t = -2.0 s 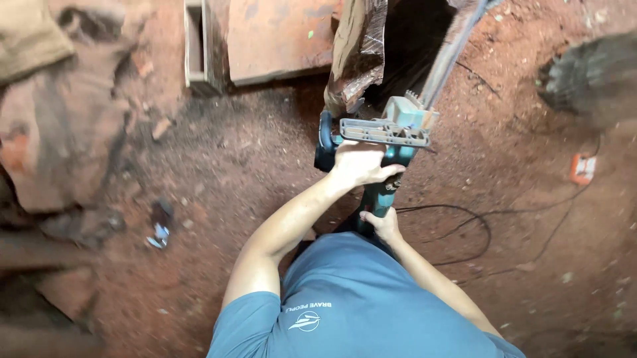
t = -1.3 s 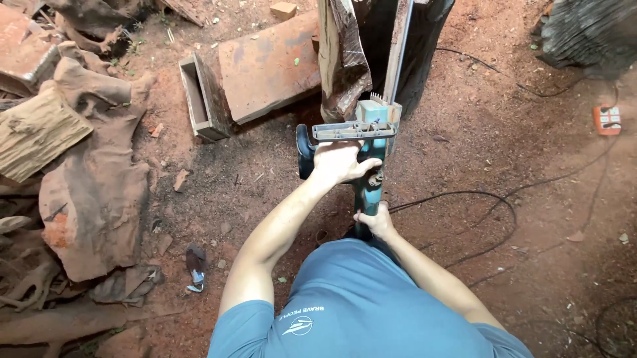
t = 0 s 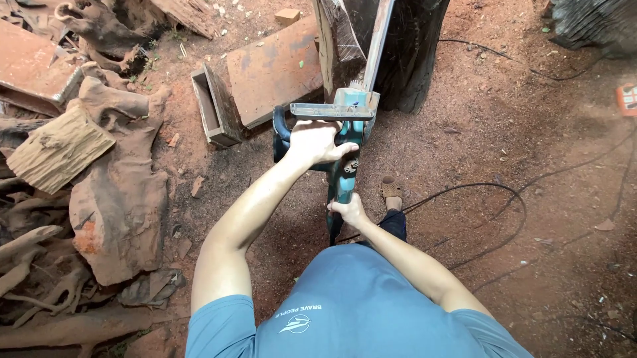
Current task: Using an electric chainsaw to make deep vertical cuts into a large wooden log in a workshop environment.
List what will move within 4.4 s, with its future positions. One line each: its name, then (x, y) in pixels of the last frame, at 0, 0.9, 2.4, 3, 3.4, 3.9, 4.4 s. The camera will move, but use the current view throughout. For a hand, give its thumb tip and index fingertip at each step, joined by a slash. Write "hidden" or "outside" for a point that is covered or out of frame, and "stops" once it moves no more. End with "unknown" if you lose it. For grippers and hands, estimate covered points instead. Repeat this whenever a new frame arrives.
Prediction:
teal electric chainsaw: (350, 127) (347, 159) (470, 105) (478, 88) (480, 86) (479, 85) (475, 89)
left hand: (354, 146)/(339, 133) (352, 180)/(335, 171) (503, 115)/(488, 113) (515, 94)/(497, 95) (517, 90)/(500, 91) (526, 82)/(510, 90) (515, 93)/(497, 98)
right hand: (328, 206)/(329, 204) (335, 233)/(337, 223) (507, 156)/(515, 153) (518, 135)/(521, 131) stops

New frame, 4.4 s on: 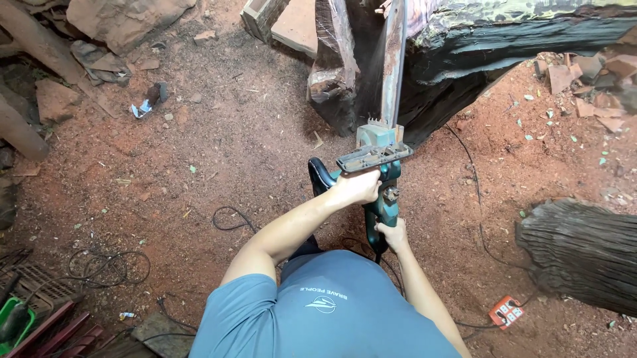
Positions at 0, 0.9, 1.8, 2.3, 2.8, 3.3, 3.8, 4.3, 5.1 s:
teal electric chainsaw: (379, 163) (380, 162) (385, 169) (386, 162) (362, 179) (379, 186) (370, 209) (384, 202) (424, 184)
left hand: (379, 184)/(372, 177) (381, 185)/(373, 181) (385, 198)/(380, 198) (392, 186)/(383, 184) (373, 199)/(362, 186) (372, 213)/(376, 197) (319, 191)/(315, 184) (338, 181)/(323, 188) (376, 180)/(361, 194)
right hand: (376, 223)/(379, 223) (376, 223)/(379, 221) (382, 231)/(385, 231) (391, 225)/(395, 224) (368, 240)/(373, 222) (361, 244)/(369, 235) (346, 260)/(357, 251) (363, 256)/(374, 247) (440, 252)/(446, 238)

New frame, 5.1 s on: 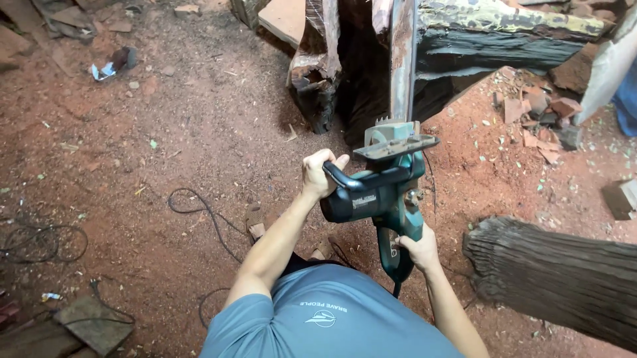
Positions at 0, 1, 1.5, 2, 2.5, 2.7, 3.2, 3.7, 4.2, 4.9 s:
teal electric chainsaw: (390, 171) (380, 169) (372, 165) (367, 165) (338, 157) (324, 156) (299, 150) (303, 146) (287, 138) (283, 130)
left hand: (346, 157)/(330, 171) (336, 147)/(323, 161) (326, 146)/(314, 159) (320, 144)/(308, 158) (296, 129)/(284, 139) (284, 120)/(272, 128) (268, 113)/(255, 119) (270, 108)/(258, 115) (259, 95)/(245, 100) (254, 82)/(238, 85)
right hand: (397, 241)/(404, 229) (385, 229)/(391, 223) (368, 225)/(377, 219) (361, 223)/(370, 216) (322, 213)/(335, 212) (301, 210)/(315, 209) (273, 200)/(285, 203) (276, 194)/(288, 198) (257, 185)/(267, 189) (254, 186)/(264, 186)

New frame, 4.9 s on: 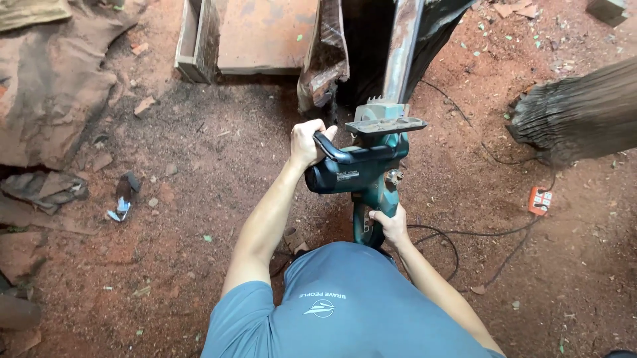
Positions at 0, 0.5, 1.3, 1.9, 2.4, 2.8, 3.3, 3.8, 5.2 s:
teal electric chainsaw: (376, 149) (374, 147) (366, 149) (363, 152) (363, 151) (361, 155) (381, 160) (377, 148) (367, 148)
left hand: (335, 128)/(321, 139) (333, 126)/(319, 138) (322, 126)/(311, 137) (320, 127)/(310, 137) (319, 127)/(309, 137) (323, 135)/(311, 143) (340, 138)/(325, 146) (335, 131)/(321, 143) (325, 130)/(312, 143)
right hand: (373, 212)/(380, 206) (368, 212)/(373, 206) (359, 213)/(364, 207) (355, 213)/(358, 210) (357, 213)/(361, 207) (354, 217)/(361, 207) (395, 223)/(370, 222) (398, 212)/(374, 219) (387, 210)/(365, 219)

